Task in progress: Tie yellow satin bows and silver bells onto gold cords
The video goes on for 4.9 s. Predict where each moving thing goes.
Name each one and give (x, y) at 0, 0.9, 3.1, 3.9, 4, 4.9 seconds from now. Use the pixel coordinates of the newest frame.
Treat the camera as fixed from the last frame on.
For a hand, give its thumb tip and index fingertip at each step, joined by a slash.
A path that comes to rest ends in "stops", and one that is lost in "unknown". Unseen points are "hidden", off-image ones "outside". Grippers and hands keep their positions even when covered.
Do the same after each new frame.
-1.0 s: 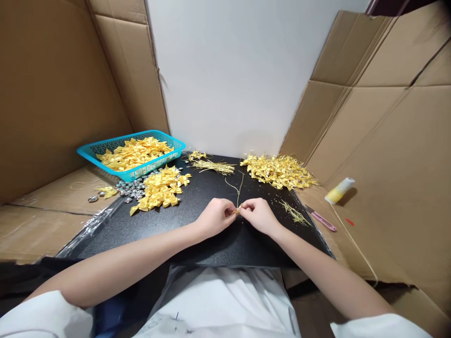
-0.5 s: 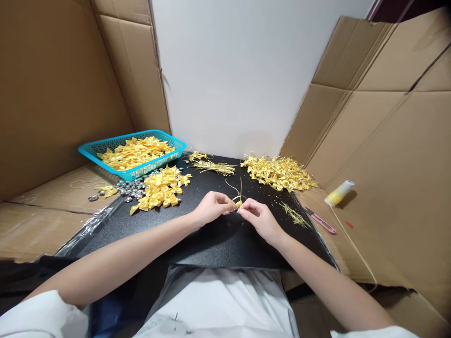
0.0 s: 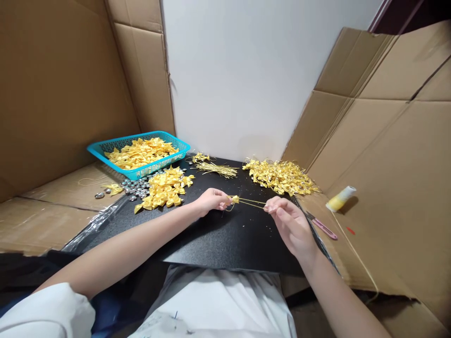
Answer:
yellow satin bow with silver bell: (235, 199) (222, 176) (232, 240) (243, 206) stops
thin gold cord: (252, 202) (253, 201) (256, 208) (247, 218) stops
left hand: (234, 203)/(231, 203) (222, 177)/(221, 177) (230, 240)/(231, 239) (241, 206)/(240, 204) stops
right hand: (278, 210)/(276, 214) (304, 218)/(301, 218) unknown

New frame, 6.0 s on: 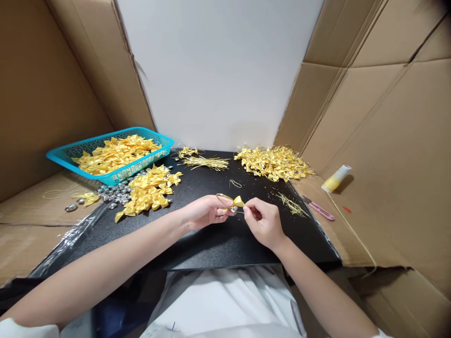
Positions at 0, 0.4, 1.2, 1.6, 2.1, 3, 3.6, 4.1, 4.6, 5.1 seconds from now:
thin gold cord: (240, 212) (239, 213) (239, 212) (239, 211) (240, 212) (241, 213) (253, 224) (254, 225) (241, 213) (242, 213)
right hand: (246, 208)/(247, 218) (246, 209)/(246, 217) (245, 209)/(244, 219) (246, 208)/(245, 218) (247, 210)/(247, 221) (244, 206)/(242, 213) (242, 206)/(242, 209) (243, 204)/(243, 209) (247, 207)/(246, 214) (247, 208)/(246, 214)

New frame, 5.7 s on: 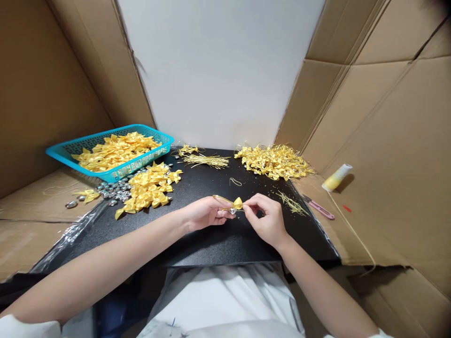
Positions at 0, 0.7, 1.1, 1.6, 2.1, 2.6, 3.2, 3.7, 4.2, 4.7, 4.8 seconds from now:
thin gold cord: (241, 210) (240, 210) (241, 209) (251, 225) (243, 210) (243, 210) (243, 211) (242, 210) (250, 226) (241, 211) (241, 211)

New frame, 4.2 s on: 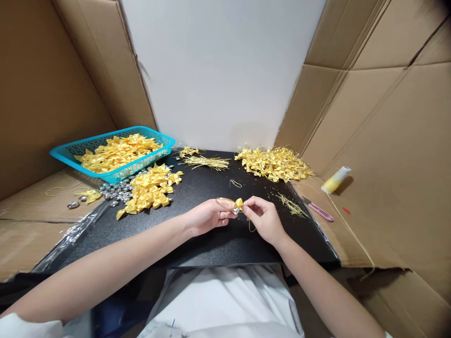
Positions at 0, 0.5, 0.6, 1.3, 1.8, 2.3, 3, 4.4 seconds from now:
yellow satin bow with silver bell: (237, 206) (237, 205) (237, 206) (238, 206) (238, 205) (236, 202) (234, 202) (224, 191)
thin gold cord: (250, 227) (241, 212) (241, 212) (241, 214) (247, 225) (244, 225) (238, 222) (259, 190)
left hand: (237, 209)/(235, 206) (237, 208)/(234, 208) (237, 208)/(234, 208) (239, 209)/(236, 210) (238, 207)/(236, 209) (235, 205)/(234, 208) (237, 203)/(231, 208) (225, 193)/(223, 195)
right hand: (242, 207)/(242, 212) (247, 206)/(242, 212) (246, 205)/(242, 213) (243, 207)/(240, 214) (243, 206)/(240, 209) (242, 204)/(240, 206) (237, 202)/(235, 205) (305, 187)/(304, 182)

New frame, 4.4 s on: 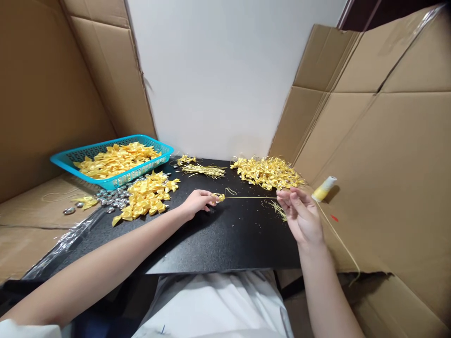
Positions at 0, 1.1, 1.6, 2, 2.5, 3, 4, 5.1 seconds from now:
yellow satin bow with silver bell: (220, 198) (219, 199) (219, 200) (218, 201) (224, 208) (231, 213) (230, 213) (233, 215)
thin gold cord: (252, 197) (280, 206) (264, 207) (265, 210) (244, 230) (233, 230) (232, 227) (239, 242)
left hand: (221, 200)/(218, 202) (220, 200)/(216, 203) (219, 202)/(216, 204) (218, 203)/(216, 205) (225, 210)/(223, 209) (229, 213)/(225, 212) (229, 213)/(227, 212) (232, 219)/(231, 216)
right hand: (292, 195)/(292, 190) (357, 203)/(362, 204) (338, 205)/(335, 209) (337, 213)/(340, 216) (261, 215)/(258, 211) (231, 216)/(229, 220) (234, 218)/(231, 223) (235, 214)/(234, 215)

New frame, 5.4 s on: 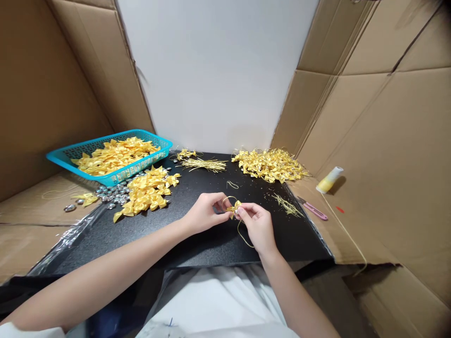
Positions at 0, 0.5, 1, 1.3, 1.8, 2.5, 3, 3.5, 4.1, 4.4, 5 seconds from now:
thin gold cord: (242, 237) (242, 237) (242, 237) (241, 237) (241, 237) (236, 230) (234, 228) (231, 230) stops
right hand: (237, 207)/(237, 208) (238, 207)/(238, 209) (238, 208)/(237, 209) (236, 208)/(236, 209) (238, 208)/(237, 209) (238, 215)/(238, 224) (238, 215)/(236, 223) (236, 215)/(235, 222) (236, 213)/(235, 218) stops

